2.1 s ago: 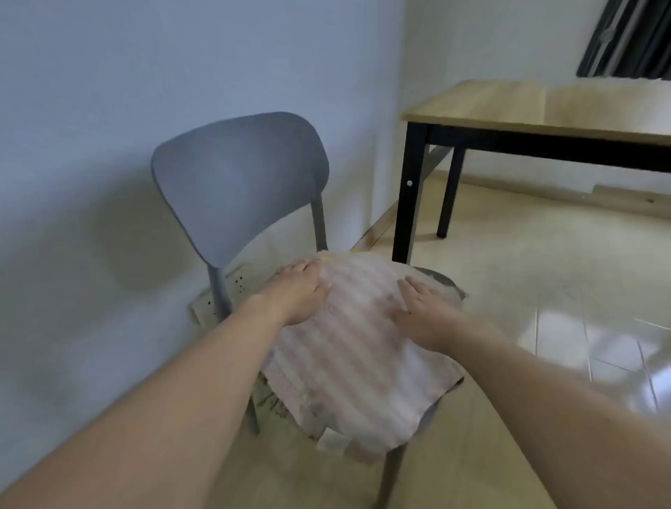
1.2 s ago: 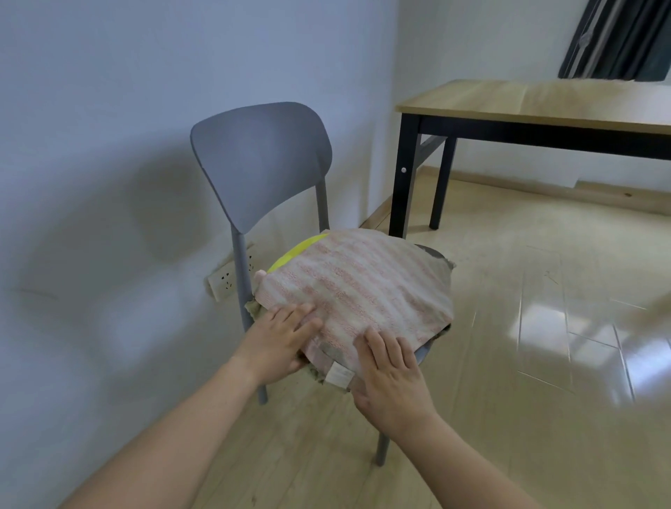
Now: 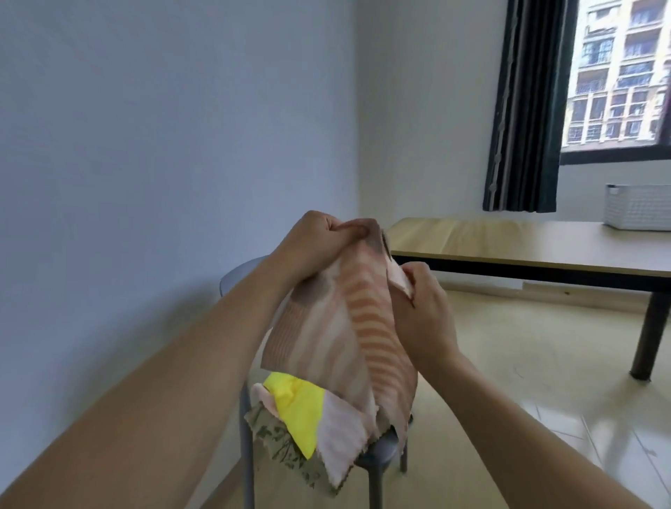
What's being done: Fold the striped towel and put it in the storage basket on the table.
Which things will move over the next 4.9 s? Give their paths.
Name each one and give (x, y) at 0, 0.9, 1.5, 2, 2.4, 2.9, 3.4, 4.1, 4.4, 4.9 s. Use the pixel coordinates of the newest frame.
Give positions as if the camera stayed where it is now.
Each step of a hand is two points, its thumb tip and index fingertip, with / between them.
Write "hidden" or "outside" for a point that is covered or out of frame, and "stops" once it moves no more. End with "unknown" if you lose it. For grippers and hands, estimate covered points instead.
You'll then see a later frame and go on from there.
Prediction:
pink and white striped towel: (351, 325) outside outside outside outside outside outside outside (362, 507) (347, 334)
left hand: (373, 221)/(337, 243) (351, 463)/(356, 482) (332, 475)/(349, 462) (350, 466)/(353, 476) (350, 467)/(342, 488) (331, 483)/(326, 503) (321, 476)/(322, 487) (332, 478)/(316, 468) (328, 412)/(321, 418) (290, 246)/(294, 245)
right hand: (390, 275)/(392, 281) (428, 401)/(421, 426) (426, 498)/outside outside/(371, 480) outside/(373, 491) (397, 492)/(402, 500) (399, 490)/(404, 480) (409, 478)/(398, 484) (415, 399)/(401, 390) (382, 230)/(373, 225)

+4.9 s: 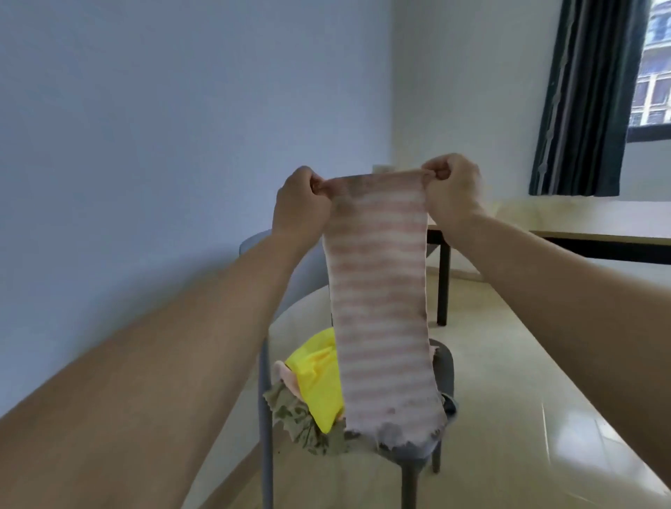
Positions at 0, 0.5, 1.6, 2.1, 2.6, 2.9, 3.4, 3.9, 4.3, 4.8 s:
pink and white striped towel: (382, 304) (377, 290) (378, 239) (383, 425) (376, 395) (376, 397) (375, 364) (375, 348) (379, 400) (380, 405)
left hand: (318, 192)/(323, 191) (317, 169)/(322, 172) (311, 180)/(314, 187) (336, 427)/(342, 427) (348, 332)/(349, 336) (362, 334)/(357, 335) (358, 316)/(360, 315) (318, 380)/(343, 373) (353, 412)/(352, 406) (367, 379)/(346, 381)
right hand: (431, 174)/(420, 168) (436, 180)/(427, 169) (432, 171)/(435, 176) (447, 441)/(443, 447) (418, 348)/(415, 348) (414, 351)/(406, 352) (407, 314)/(408, 314) (413, 369)/(408, 365) (416, 454)/(416, 448) (411, 366)/(413, 378)

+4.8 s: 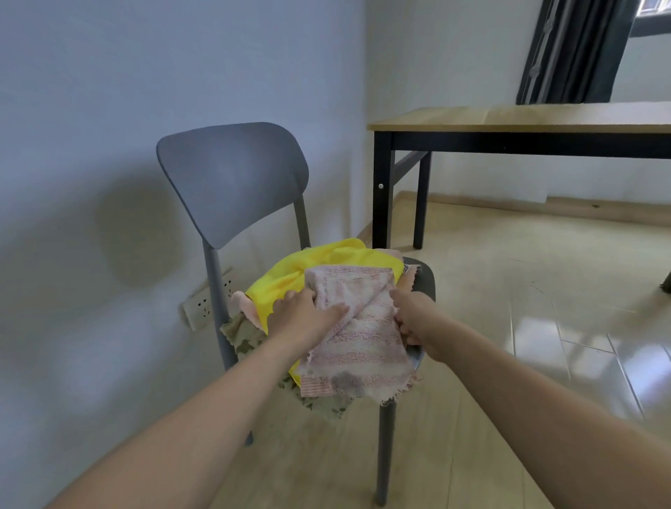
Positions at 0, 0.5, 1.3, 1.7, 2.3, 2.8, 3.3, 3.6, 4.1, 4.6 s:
pink and white striped towel: (356, 331) (359, 332) (355, 332) (354, 331) (353, 330) (351, 329) (352, 329) (352, 322) (351, 310) (351, 281)
left hand: (341, 304)/(316, 307) (327, 302)/(314, 277) (323, 299)/(319, 297) (307, 307)/(304, 310) (310, 293)/(306, 300) (314, 337)/(315, 346) (305, 356)/(292, 342) (307, 371)/(317, 327) (322, 331)/(323, 334) (308, 257)/(314, 277)
right hand: (391, 286)/(395, 299) (398, 275)/(404, 281) (377, 288)/(394, 289) (381, 297)/(384, 290) (384, 302)/(381, 294) (389, 348)/(392, 356) (395, 358)/(397, 362) (406, 354)/(404, 330) (393, 357)/(390, 338) (380, 260)/(380, 271)

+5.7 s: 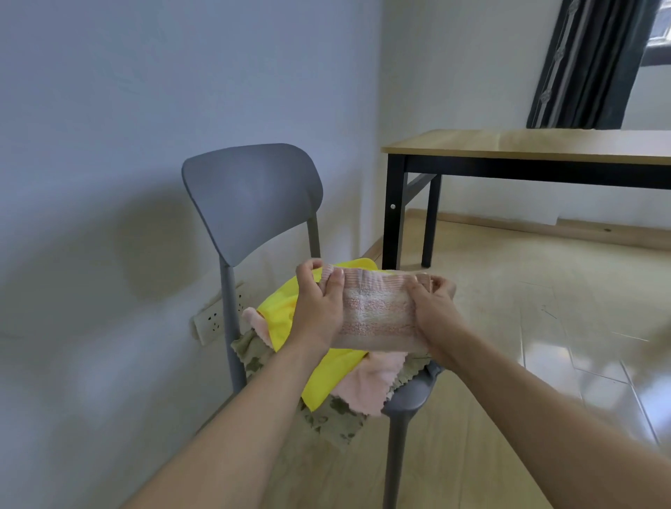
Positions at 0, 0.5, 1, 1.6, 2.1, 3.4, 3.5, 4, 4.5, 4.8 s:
pink and white striped towel: (376, 310) (425, 456) (426, 479) (437, 398) (526, 128) outside outside outside outside outside
left hand: (337, 265)/(328, 264) (351, 379)/(355, 406) (385, 409)/(380, 424) (383, 339)/(387, 349) (450, 106)/(462, 117) outside outside outside outside outside
right hand: (413, 272)/(422, 277) (474, 388)/(463, 407) (479, 397)/(462, 422) (472, 338)/(458, 364) (553, 92)/(557, 122) outside outside outside outside outside

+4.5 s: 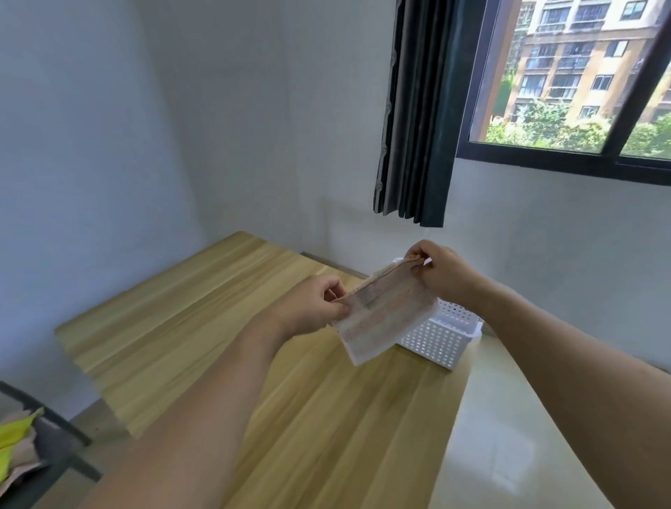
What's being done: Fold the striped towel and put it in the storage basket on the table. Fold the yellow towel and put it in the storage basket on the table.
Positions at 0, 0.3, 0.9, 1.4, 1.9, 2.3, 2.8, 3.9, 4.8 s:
pink and white striped towel: (384, 312) (425, 274) (454, 291) (446, 336) (447, 330) (453, 316) (453, 316) hidden hidden
left hand: (350, 308)/(346, 306) (400, 283)/(395, 280) (425, 288)/(431, 286) (427, 327)/(420, 334) (420, 314)/(413, 315) (394, 292)/(390, 283) (317, 292)/(307, 278) outside outside
right hand: (423, 261)/(406, 256) (444, 231)/(424, 228) (450, 266)/(448, 268) (443, 305)/(437, 307) (445, 297)/(436, 299) (435, 272)/(428, 271) (379, 288)/(370, 274) outside outside

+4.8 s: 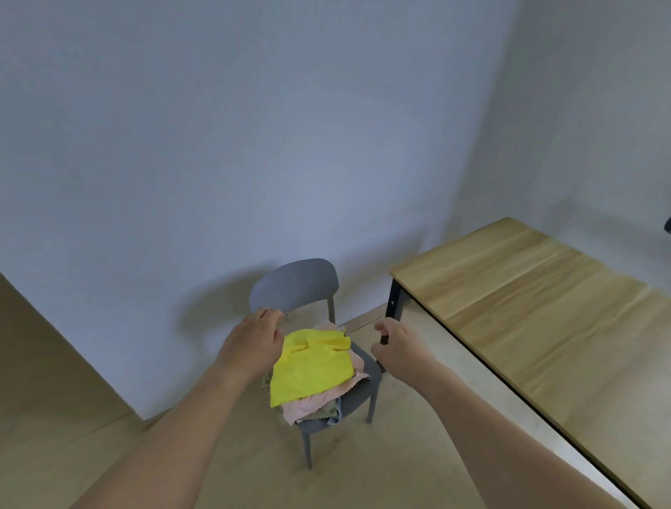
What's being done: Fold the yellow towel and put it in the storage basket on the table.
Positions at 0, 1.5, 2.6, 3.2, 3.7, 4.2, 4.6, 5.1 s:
yellow towel: (311, 363) (316, 352) (267, 442) (286, 445) (273, 452) (289, 455) (276, 450) (278, 453)
left hand: (276, 325)/(279, 314) (295, 372)/(296, 377) (227, 414)/(229, 425) (261, 438)/(252, 442) (262, 439)/(254, 443) (261, 430)/(260, 430) stops
right hand: (375, 342)/(375, 324) (305, 380)/(315, 378) (268, 421)/(268, 426) (292, 457)/(274, 458) (262, 454)/(276, 439) (279, 449)/(281, 454) (284, 452)/(279, 462) (288, 455)/(281, 457)

